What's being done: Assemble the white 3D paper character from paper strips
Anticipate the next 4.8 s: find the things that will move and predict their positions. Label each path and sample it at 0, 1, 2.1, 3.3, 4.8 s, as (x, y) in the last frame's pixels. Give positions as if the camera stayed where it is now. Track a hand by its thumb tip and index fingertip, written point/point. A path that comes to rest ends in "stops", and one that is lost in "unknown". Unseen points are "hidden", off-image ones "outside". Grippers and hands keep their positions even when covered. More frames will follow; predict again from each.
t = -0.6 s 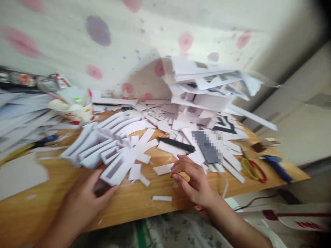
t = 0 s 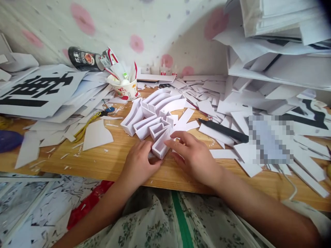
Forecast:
left hand: (159, 157)/(155, 150) (152, 152)/(149, 157) (161, 148)/(155, 143) (153, 155)/(152, 141) (121, 140)/(119, 130)
right hand: (173, 151)/(165, 144) (161, 151)/(163, 146) (163, 150)/(161, 134) (175, 141)/(170, 141) (179, 138)/(176, 138)

